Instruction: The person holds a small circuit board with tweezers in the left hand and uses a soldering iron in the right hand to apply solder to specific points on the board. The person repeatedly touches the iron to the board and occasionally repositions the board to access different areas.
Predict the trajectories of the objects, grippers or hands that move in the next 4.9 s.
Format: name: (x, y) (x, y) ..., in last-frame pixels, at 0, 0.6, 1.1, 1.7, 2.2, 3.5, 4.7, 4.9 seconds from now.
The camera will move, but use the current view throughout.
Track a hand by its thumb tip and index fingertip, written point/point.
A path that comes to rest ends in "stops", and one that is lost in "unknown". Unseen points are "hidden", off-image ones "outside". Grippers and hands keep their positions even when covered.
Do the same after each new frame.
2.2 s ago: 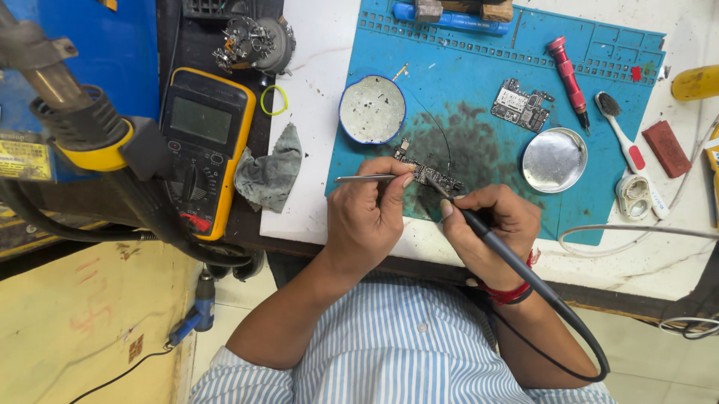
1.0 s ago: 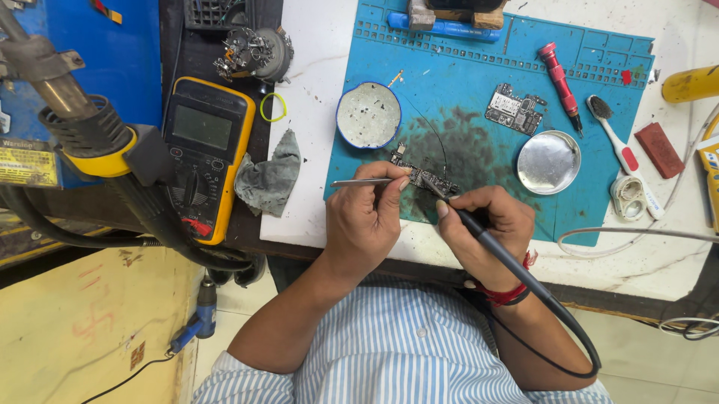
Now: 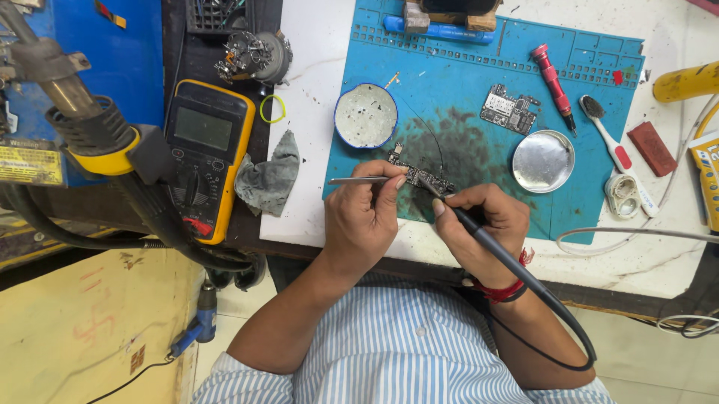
metal tweezers: (366, 180) (366, 180) (365, 178) (346, 174) (366, 172) (376, 183) stops
black corded soldering iron: (483, 238) (483, 237) (482, 237) (461, 229) (464, 214) (489, 248) stops
left hand: (400, 176)/(395, 171) (400, 175)/(395, 170) (399, 174)/(394, 169) (388, 171)/(379, 159) (400, 169)/(392, 159) (408, 184)/(401, 183) stops
right hand: (440, 203)/(452, 201) (440, 203)/(451, 202) (443, 201)/(453, 198) (428, 195)/(440, 179) (449, 184)/(458, 157) (445, 213)/(459, 212) stops

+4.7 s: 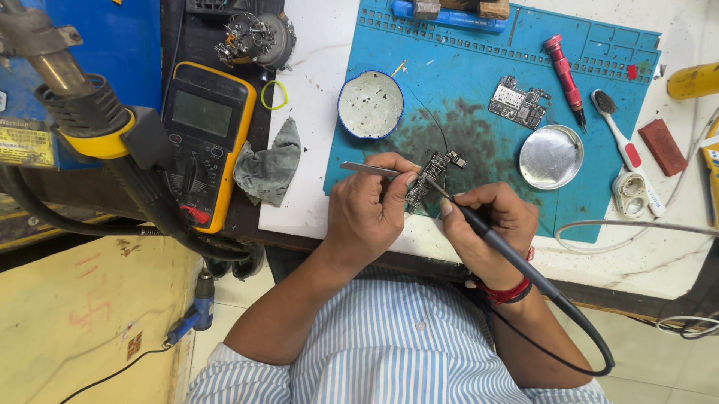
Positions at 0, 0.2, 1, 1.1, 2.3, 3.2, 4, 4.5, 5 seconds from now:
metal tweezers: (380, 171) (380, 170) (380, 171) (380, 171) (379, 171) (365, 167) (375, 168) stops
black corded soldering iron: (492, 239) (492, 239) (492, 239) (492, 239) (491, 239) (458, 215) (498, 241) (489, 246) (489, 246)
right hand: (448, 203)/(462, 202) (447, 203)/(461, 202) (449, 203)/(462, 202) (449, 203)/(462, 202) (451, 203)/(462, 203) (446, 194)/(445, 158) (456, 199)/(470, 195) (446, 211)/(460, 213) (445, 211)/(460, 213)

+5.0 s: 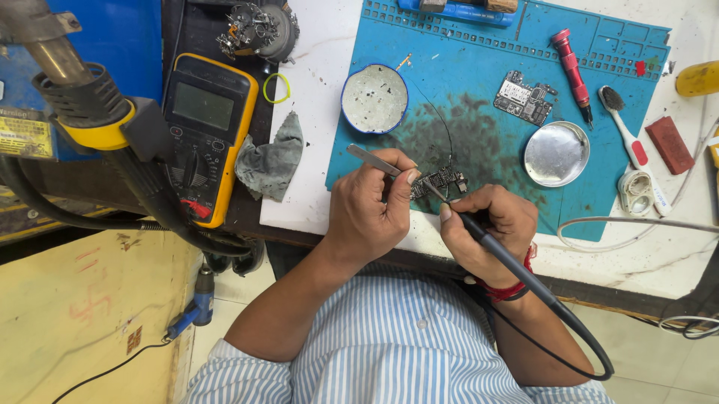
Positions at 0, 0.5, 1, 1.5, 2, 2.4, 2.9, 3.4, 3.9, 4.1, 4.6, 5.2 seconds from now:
black corded soldering iron: (492, 244) (492, 244) (501, 244) (496, 247) (490, 247) (488, 245) (487, 244) (497, 247) (500, 251) (500, 250) (498, 248) (462, 220)
right hand: (448, 209)/(462, 210) (447, 209)/(462, 211) (459, 205)/(471, 207) (457, 211)/(469, 206) (449, 211)/(461, 209) (447, 210)/(457, 206) (447, 209)/(457, 203) (461, 209)/(473, 204) (462, 216)/(474, 217) (462, 214)/(472, 216) (461, 213)/(470, 213) (452, 192)/(451, 168)

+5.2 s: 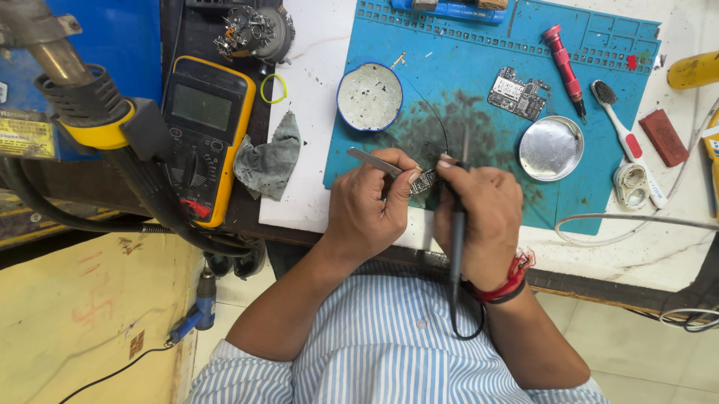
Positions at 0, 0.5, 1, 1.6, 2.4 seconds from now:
black corded soldering iron: (460, 219) (482, 222) (493, 241) stops
right hand: (449, 192)/(447, 167) (447, 193)/(476, 159) (453, 210)/(463, 208) stops

